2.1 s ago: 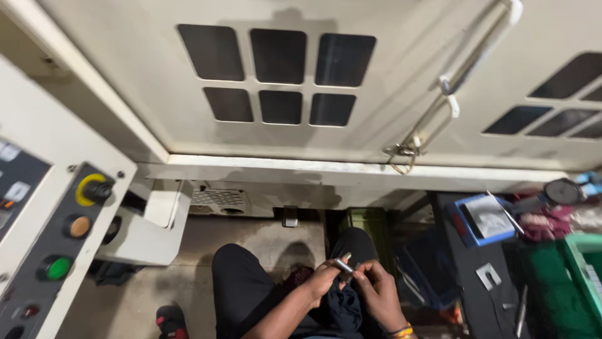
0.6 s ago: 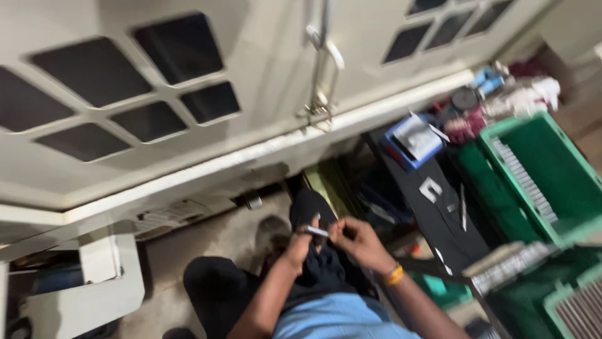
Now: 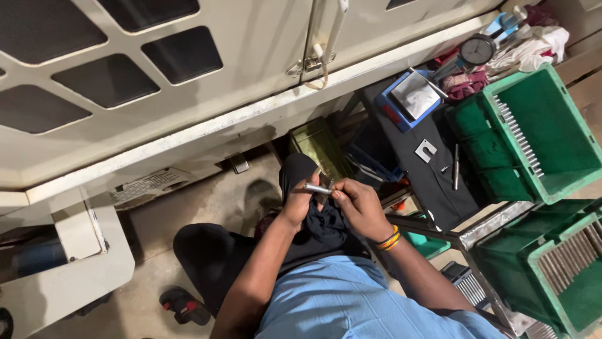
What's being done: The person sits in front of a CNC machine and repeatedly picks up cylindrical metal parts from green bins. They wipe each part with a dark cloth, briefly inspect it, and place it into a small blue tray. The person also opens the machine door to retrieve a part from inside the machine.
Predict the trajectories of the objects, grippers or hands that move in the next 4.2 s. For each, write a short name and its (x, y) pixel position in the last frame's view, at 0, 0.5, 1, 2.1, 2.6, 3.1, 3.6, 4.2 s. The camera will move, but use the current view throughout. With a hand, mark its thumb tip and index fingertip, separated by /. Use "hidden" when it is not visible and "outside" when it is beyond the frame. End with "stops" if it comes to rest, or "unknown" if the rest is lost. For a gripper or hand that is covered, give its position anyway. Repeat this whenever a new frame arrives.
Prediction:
shiny metal pin: (318, 189) (314, 192) (341, 208) (438, 158) (465, 163) (459, 162) (529, 159) (481, 102)
dark gray snap gauge: (325, 186) (314, 192) (327, 198) (436, 164) (441, 165) stops
dark cloth: (325, 218) (321, 220) (318, 222) (309, 223) (310, 222) (314, 224) (312, 231) (308, 226)
left hand: (314, 175)/(325, 195) (309, 177)/(322, 196) (309, 175)/(318, 193) (308, 184)/(313, 188) (309, 185)/(315, 189) (315, 189)/(319, 193) (312, 191)/(316, 196) (305, 190)/(310, 196)
right hand: (336, 193)/(336, 194) (329, 192)/(329, 199) (342, 201)/(348, 210) (434, 163)/(447, 164) (454, 164)/(459, 171) (452, 169)/(458, 170) (521, 154)/(518, 149) (473, 104)/(493, 91)

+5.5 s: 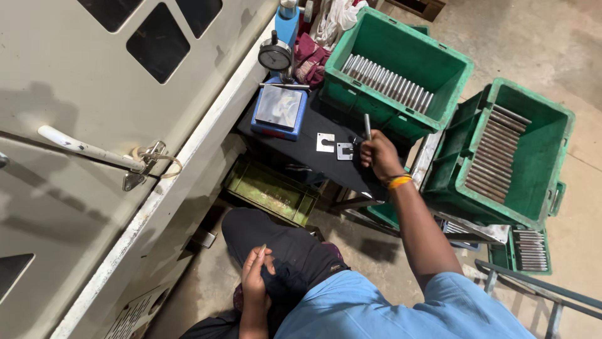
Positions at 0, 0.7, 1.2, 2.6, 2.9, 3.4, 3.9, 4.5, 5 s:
shiny metal pin: (368, 130) (348, 146) (327, 177) (221, 284) (227, 283) (232, 296) (232, 298) (234, 296) (255, 285)
dark gray snap gauge: (345, 152) (351, 159) (330, 186) (237, 258) (248, 254) (259, 271) (260, 275) (261, 274) (270, 250)
dark cloth: (287, 281) (288, 285) (291, 273) (285, 258) (288, 261) (293, 276) (292, 281) (293, 282) (292, 275)
left hand: (262, 251)/(271, 252) (263, 256)/(272, 258) (279, 245)/(282, 244) (242, 232)/(258, 224) (248, 236)/(267, 238) (258, 249)/(272, 251) (260, 250)/(272, 254) (261, 251)/(273, 257) (257, 239)/(272, 243)
right hand: (362, 141)/(362, 138) (353, 169)/(364, 150) (341, 176)/(352, 170) (258, 251)/(255, 242) (265, 250)/(263, 246) (267, 266)/(266, 261) (267, 270)/(268, 270) (267, 270)/(269, 273) (278, 261)/(280, 255)

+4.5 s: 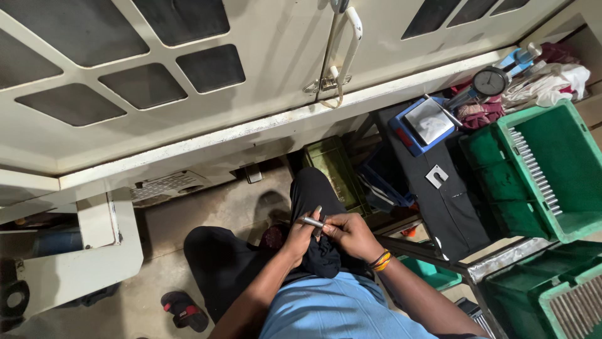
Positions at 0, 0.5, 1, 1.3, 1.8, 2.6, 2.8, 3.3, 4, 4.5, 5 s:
shiny metal pin: (313, 222) (347, 226) (437, 193) (461, 195) (575, 129) hidden hidden hidden hidden hidden hidden
dark gray snap gauge: (319, 227) (338, 216) (410, 196) (444, 198) (453, 204) stops
dark cloth: (323, 256) (330, 250) (351, 250) (343, 247) (339, 244) (311, 240) (296, 231) (271, 232) (239, 232) (244, 235) (254, 228)
left hand: (317, 212)/(320, 225) (325, 201)/(332, 214) (357, 214)/(358, 220) (346, 212)/(347, 221) (333, 211)/(334, 218) (305, 206)/(307, 213) (283, 195)/(294, 201) (245, 216)/(261, 207) (226, 224)/(221, 221) (225, 222)/(239, 218) (245, 228)/(242, 218)
right hand: (322, 229)/(321, 232) (335, 229)/(338, 226) (420, 198)/(421, 205) (452, 198)/(459, 204) (552, 131)/(560, 131) (541, 120)/(558, 120) (389, 198)/(400, 172) (263, 242)/(250, 208) (237, 220)/(235, 206) (236, 230)/(235, 229) (248, 208)/(246, 211)

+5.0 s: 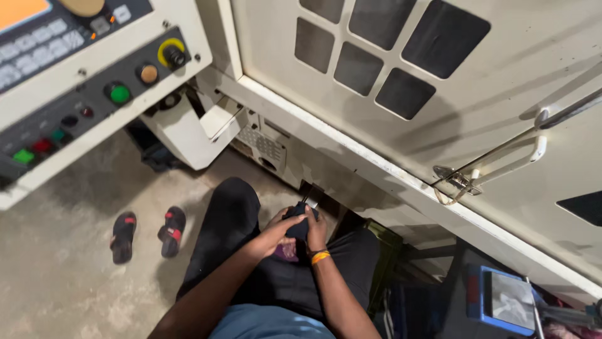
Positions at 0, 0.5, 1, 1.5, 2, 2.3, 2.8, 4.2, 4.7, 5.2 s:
dark cloth: (298, 223) (299, 226) (293, 222) (289, 219) (289, 231) (282, 230) (297, 228) (287, 233) (282, 229) (283, 229)
left hand: (299, 215)/(299, 208) (284, 213)/(290, 218) (295, 218)/(298, 214) (289, 219)/(293, 215) (286, 211)/(285, 221) (283, 211)/(284, 214) (289, 212)/(301, 214) (289, 217)/(299, 223) (287, 219)/(287, 221) (289, 215)/(286, 221)
right hand: (308, 207)/(304, 207) (315, 212)/(308, 209) (312, 209)/(307, 213) (280, 226)/(302, 211) (279, 232)/(295, 208) (281, 235)/(294, 206) (287, 231)/(309, 216) (302, 218)/(298, 225) (297, 220)/(297, 217) (290, 223)/(293, 219)

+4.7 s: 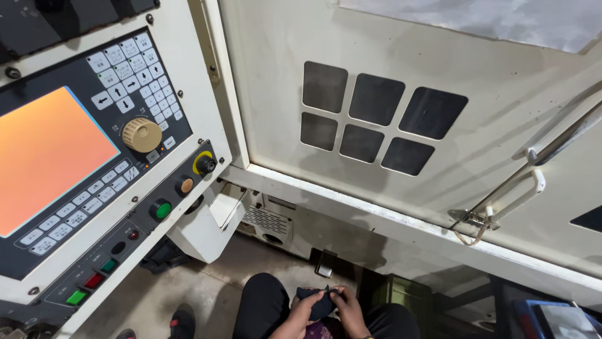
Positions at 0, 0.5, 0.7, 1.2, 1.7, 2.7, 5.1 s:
left hand: (320, 291)/(319, 293) (321, 286)/(317, 293) (321, 286)/(320, 291) (321, 292)/(322, 298) (325, 288)/(331, 292) (336, 286)/(345, 293) (322, 281)/(326, 284)
right hand: (331, 291)/(330, 287) (325, 295)/(325, 290) (324, 295)/(324, 289) (330, 301)/(332, 297) (330, 303)/(333, 297) (328, 304)/(331, 306) (314, 284)/(319, 296)

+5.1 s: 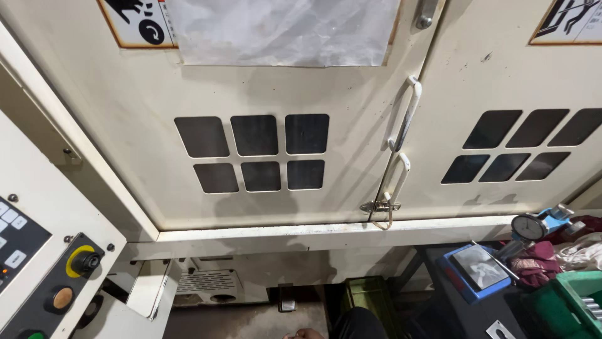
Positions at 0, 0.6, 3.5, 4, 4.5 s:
dark cloth: hidden outside (248, 171) (218, 176) (206, 177)
cream sliding machine door: (256, 132) (256, 132) (198, 161) (160, 130) (138, 126)
dull metal rod: hidden hidden hidden (284, 166) (264, 121)
left hand: (283, 319)/(290, 320) (297, 327)/(302, 324) (261, 174)/(218, 143) (217, 175)/(187, 150) (204, 181)/(174, 158)
right hand: (275, 326)/(284, 337) (294, 326)/(292, 330) unknown

